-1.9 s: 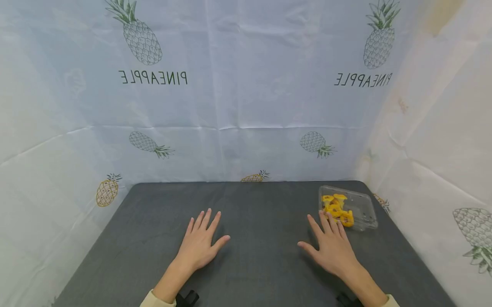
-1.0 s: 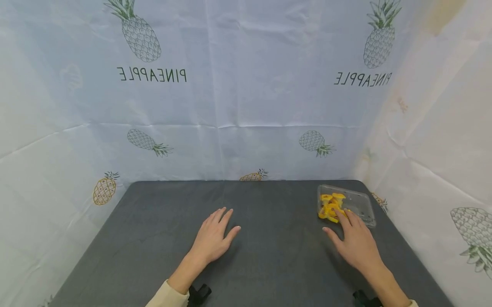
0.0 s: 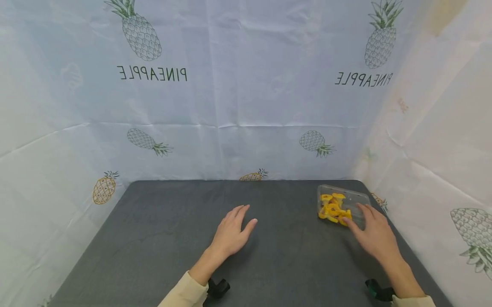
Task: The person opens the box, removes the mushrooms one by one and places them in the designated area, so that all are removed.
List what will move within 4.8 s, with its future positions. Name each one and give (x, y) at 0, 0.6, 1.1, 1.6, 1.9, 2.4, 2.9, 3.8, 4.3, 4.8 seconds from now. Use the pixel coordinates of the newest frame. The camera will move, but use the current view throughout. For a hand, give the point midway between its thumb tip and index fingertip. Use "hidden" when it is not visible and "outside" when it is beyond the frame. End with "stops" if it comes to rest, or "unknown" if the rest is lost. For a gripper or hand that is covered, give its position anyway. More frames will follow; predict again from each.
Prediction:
clear plastic clamshell box: (347, 206) (347, 206) (347, 206) (347, 206) (346, 206) (346, 206) (343, 206) (338, 207) (331, 209) (322, 208)
yellow mushroom piece: (338, 196) (338, 196) (338, 196) (338, 196) (337, 196) (338, 196) (335, 195) (330, 196) (323, 197) (315, 197)
yellow mushroom piece: (334, 209) (334, 209) (334, 209) (334, 209) (333, 209) (333, 209) (331, 209) (326, 210) (319, 211) (311, 211)
left hand: (253, 215) (262, 211) (268, 209) unknown
right hand: (355, 214) (363, 213) (367, 214) (370, 215) (368, 215) (368, 215) (366, 215) (361, 216) (355, 217) (346, 217)

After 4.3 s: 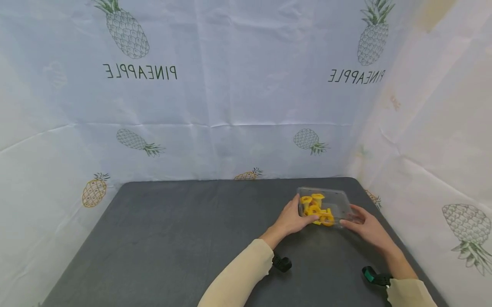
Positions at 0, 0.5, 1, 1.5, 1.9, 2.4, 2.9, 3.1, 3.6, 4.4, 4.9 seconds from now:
clear plastic clamshell box: (325, 207) (316, 207) (307, 208) (296, 208) (287, 209) (276, 209) (265, 209) (260, 209) (252, 211) (242, 215) (241, 215)
yellow mushroom piece: (317, 196) (309, 196) (300, 197) (291, 198) (281, 199) (271, 199) (260, 198) (256, 199) (247, 200) (238, 204) (237, 204)
yellow mushroom piece: (314, 210) (305, 210) (296, 211) (286, 212) (277, 212) (266, 212) (255, 213) (251, 213) (242, 216) (232, 219) (232, 219)
left hand: (309, 206) (302, 206) (291, 207) (280, 208) (270, 209) (259, 210) (248, 211) (244, 211) (233, 213) (222, 218) (221, 218)
right hand: (349, 215) (340, 215) (330, 215) (319, 215) (308, 215) (298, 214) (286, 214) (282, 214) (272, 216) (267, 222) (255, 221)

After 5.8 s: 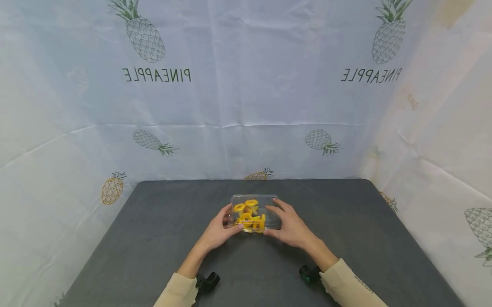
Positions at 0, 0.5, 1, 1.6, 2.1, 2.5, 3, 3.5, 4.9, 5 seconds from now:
right hand: (265, 222) (266, 221) (266, 219) (267, 215) (267, 218) (271, 219) (272, 215) (273, 209) (282, 183) (282, 182)

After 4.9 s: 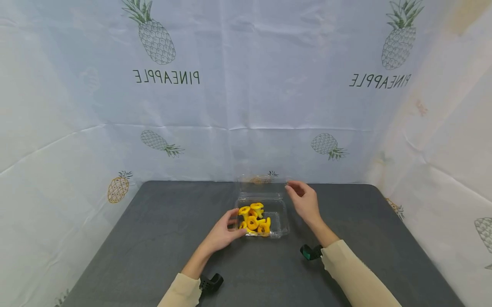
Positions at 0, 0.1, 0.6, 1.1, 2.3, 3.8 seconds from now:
right hand: (287, 186) (288, 185) (285, 187) (284, 194) (284, 197) (266, 201)

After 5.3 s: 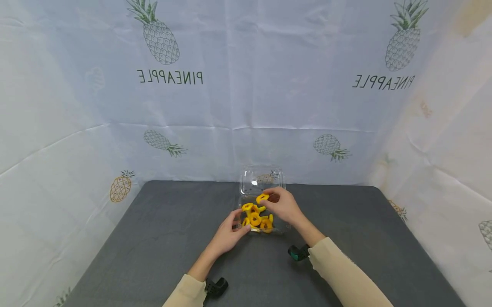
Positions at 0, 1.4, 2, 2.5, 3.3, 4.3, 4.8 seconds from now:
yellow mushroom piece: (263, 198) (303, 191) (312, 197) (316, 203) (319, 212) stops
right hand: (262, 199) (303, 192) (315, 197) (319, 204) (321, 204) (301, 200) (287, 203)

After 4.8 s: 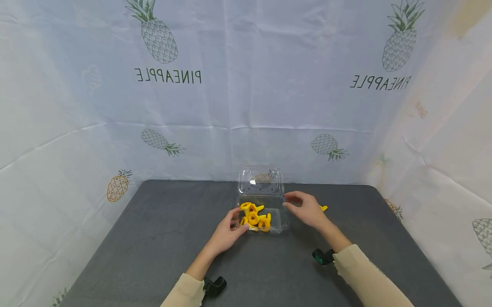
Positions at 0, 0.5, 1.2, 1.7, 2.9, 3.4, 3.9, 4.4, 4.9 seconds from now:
yellow mushroom piece: (252, 219) (252, 219) (252, 219) (252, 218) (256, 209) (263, 206) (275, 206) (287, 206) (302, 206)
right hand: (285, 202) (271, 208) (257, 213) (251, 218) (254, 210) (262, 207) (273, 207) (288, 209) (303, 209)

